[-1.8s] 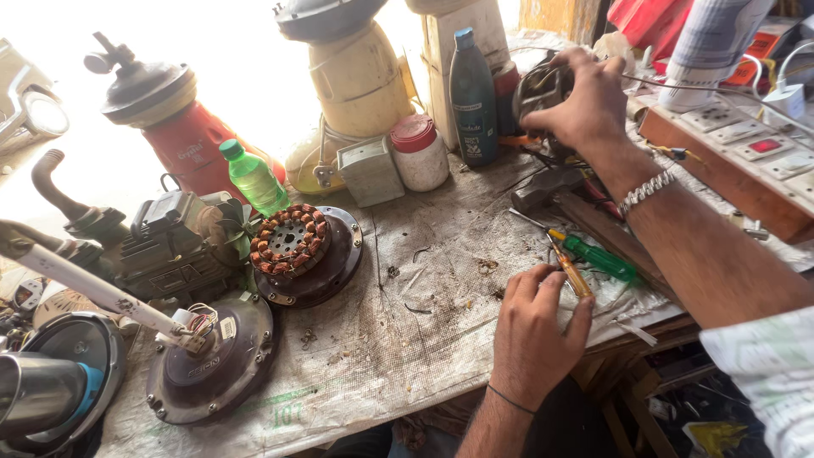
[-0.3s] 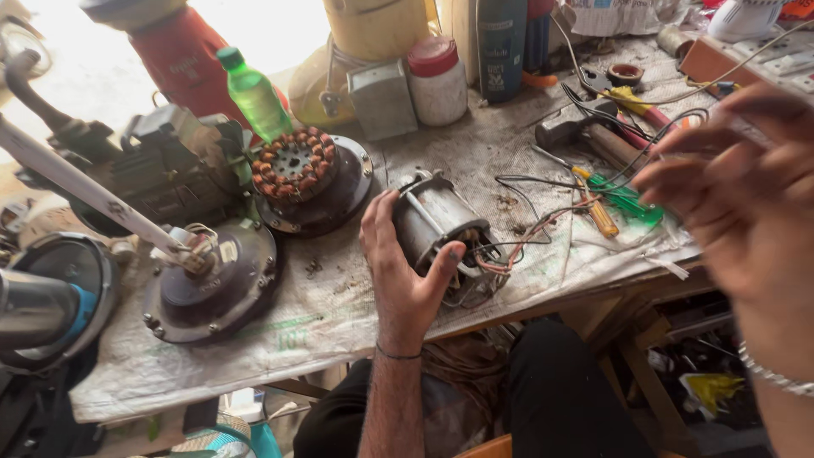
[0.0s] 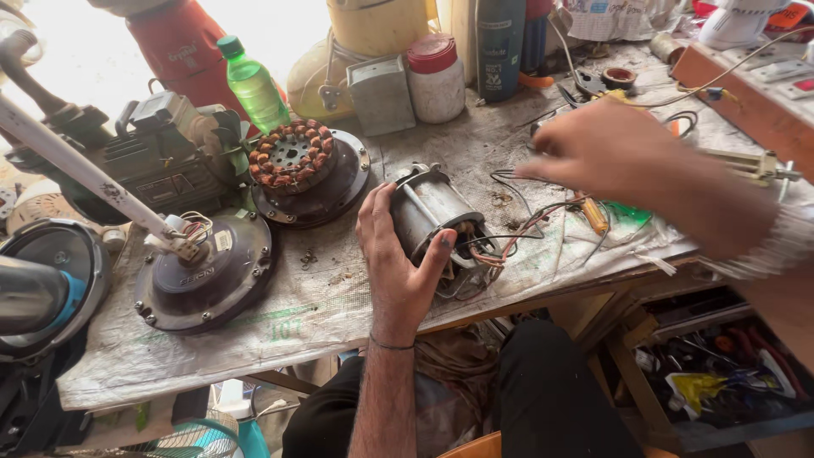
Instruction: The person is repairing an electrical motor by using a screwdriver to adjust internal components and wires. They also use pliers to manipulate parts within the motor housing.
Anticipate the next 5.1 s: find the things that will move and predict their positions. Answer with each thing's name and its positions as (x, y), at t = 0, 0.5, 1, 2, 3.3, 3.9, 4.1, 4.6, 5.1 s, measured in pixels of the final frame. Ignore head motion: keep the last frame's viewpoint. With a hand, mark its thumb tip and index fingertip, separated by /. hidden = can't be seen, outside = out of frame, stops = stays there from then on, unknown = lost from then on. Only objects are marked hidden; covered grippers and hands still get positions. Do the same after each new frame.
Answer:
long black cable: (541, 197) (670, 131) (674, 133) (683, 138) stops
left hand: (453, 230)/(391, 185) (451, 229)/(389, 183) (450, 228)/(389, 184) (449, 236)/(380, 187) (456, 258)/(390, 196) (517, 343)/(533, 327) (409, 365)/(406, 357) (411, 446)/(414, 425) (413, 206)/(388, 169)
right hand: (531, 177)/(556, 154) (565, 68)/(572, 51) unknown

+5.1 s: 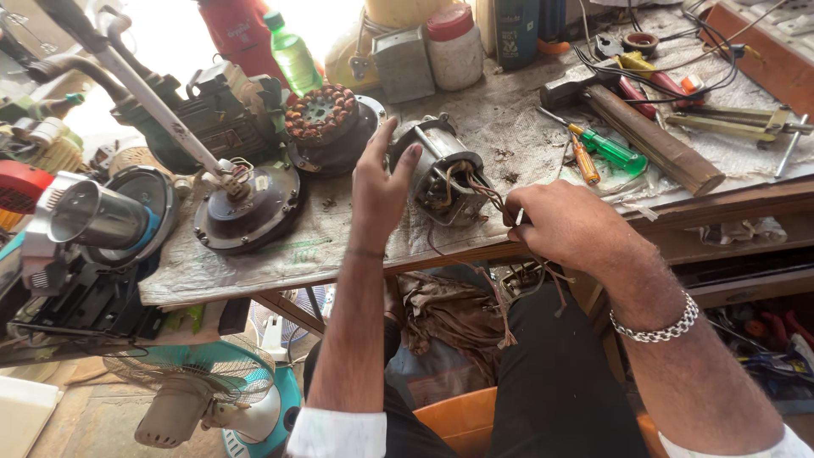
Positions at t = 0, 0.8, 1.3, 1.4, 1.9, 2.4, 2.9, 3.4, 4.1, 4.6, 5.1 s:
small silver electric motor with lead wires: (436, 168) (447, 169) (450, 170) (451, 167) (461, 161) (462, 154) (449, 158) (444, 152) (457, 145) stops
green-handled screwdriver: (595, 142) (595, 142) (595, 142) (595, 142) (595, 142) (595, 142) (589, 141) (572, 118) (554, 154) (536, 165) (512, 179)
left hand: (417, 146)/(398, 116) (436, 123)/(419, 129) (430, 117)/(414, 124) (425, 114)/(406, 127) (464, 218)/(463, 120) (450, 180)/(485, 123) (437, 205)/(458, 123) (447, 192)/(444, 130) (468, 153)/(455, 129) (479, 160)/(462, 127) (477, 161)/(459, 126)
right hand: (518, 235)/(516, 224) (526, 224)/(519, 215) (466, 230)/(494, 149) (471, 224)/(498, 151) (522, 163)/(520, 117) (589, 122)/(580, 70) (594, 158)/(597, 134) (583, 121)/(579, 109) (562, 152)/(553, 133) (542, 168)/(535, 148) (513, 194)/(511, 163)

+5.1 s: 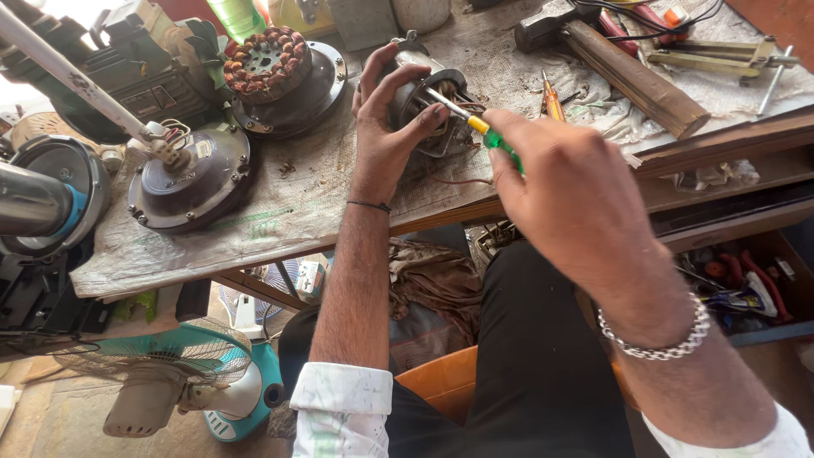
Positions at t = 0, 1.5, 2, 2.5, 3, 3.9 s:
green-handled screwdriver: (491, 137) (482, 151) (475, 149) (485, 137) (479, 148) (479, 160)
left hand: (450, 118)/(428, 78) (451, 117)/(428, 78) (443, 124)/(423, 81) (456, 127)/(426, 79) (456, 129)/(425, 81) (456, 139)/(426, 87)
right hand: (494, 154)/(490, 117) (481, 167)/(484, 144) (467, 162)/(467, 131) (485, 165)/(470, 121) (472, 160)/(471, 134) (480, 166)/(468, 145)

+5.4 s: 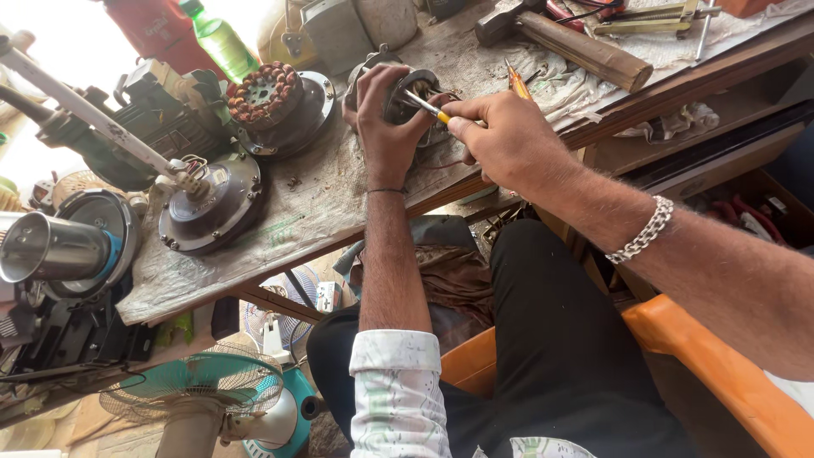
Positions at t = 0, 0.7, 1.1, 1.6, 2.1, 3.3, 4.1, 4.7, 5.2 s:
small silver electric motor with lead wires: (401, 99) (397, 99) (397, 97) (398, 95) (399, 89) (400, 91) (407, 113) (416, 82) (404, 75)
green-handled screwdriver: (453, 123) (448, 125) (447, 128) (444, 118) (448, 109) (502, 135) (519, 151) (538, 158) (485, 111)
left hand: (447, 104)/(407, 72) (447, 101)/(407, 77) (447, 103)/(405, 78) (449, 80)/(408, 73) (446, 81)/(407, 74) (450, 91)/(412, 79) (449, 131)/(384, 46) (452, 93)/(385, 40) (457, 94)/(361, 41)
right hand: (455, 122)/(444, 109) (447, 127)/(438, 115) (449, 130)/(440, 117) (444, 118)/(440, 107) (444, 124)/(448, 110) (494, 142)/(494, 106) (512, 162)/(518, 125) (527, 165)/(543, 133) (482, 122)/(484, 93)

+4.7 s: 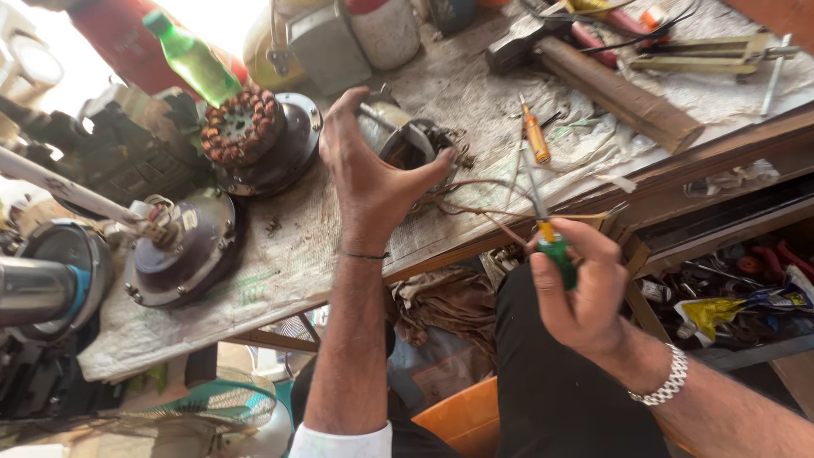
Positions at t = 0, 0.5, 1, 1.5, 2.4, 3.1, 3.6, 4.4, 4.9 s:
small silver electric motor with lead wires: (404, 140) (390, 134) (387, 141) (382, 146) (389, 145) (395, 141) (396, 140) (390, 137) (399, 138)
green-handled screwdriver: (551, 247) (482, 209) (457, 209) (456, 208) (465, 203) (463, 207) (448, 184) (461, 194) (455, 185)
left hand: (449, 153)/(367, 91) (453, 159)/(338, 93) (451, 162)/(338, 104) (449, 165)/(362, 117) (448, 159)/(371, 123) (435, 142)/(378, 119) (429, 140)/(383, 119) (431, 138)/(384, 118) (433, 142)/(392, 120)
right hand: (536, 252)/(558, 218) (479, 223)/(481, 186) (455, 222)/(454, 186) (458, 219)/(455, 186) (466, 216)/(457, 183) (466, 196)/(466, 203) (445, 189)/(455, 202) (459, 185)/(457, 215) (454, 186)/(456, 192)

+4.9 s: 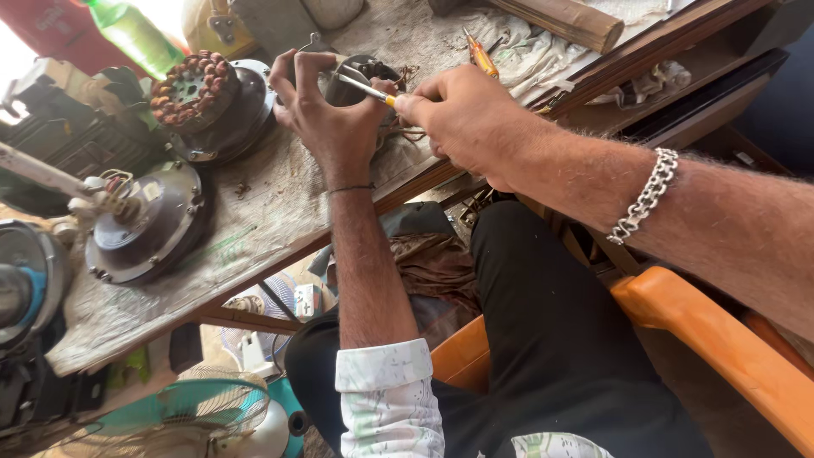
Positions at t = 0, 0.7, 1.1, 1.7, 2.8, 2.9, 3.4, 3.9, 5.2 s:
small silver electric motor with lead wires: (346, 84) (340, 86) (343, 84) (337, 86) (340, 88) (340, 88) (340, 84) (338, 84) (333, 96)
green-handled screwdriver: (402, 107) (401, 108) (382, 113) (398, 124) (399, 126) (401, 128) (400, 122) (397, 121) (394, 133)
right hand: (400, 104)/(404, 117) (394, 119)/(410, 101) (393, 131)/(394, 110) (397, 137)/(402, 116) (405, 142)/(398, 111) (406, 138)/(403, 113) (396, 137)/(395, 98) (396, 133)/(395, 100) (398, 143)/(392, 111)

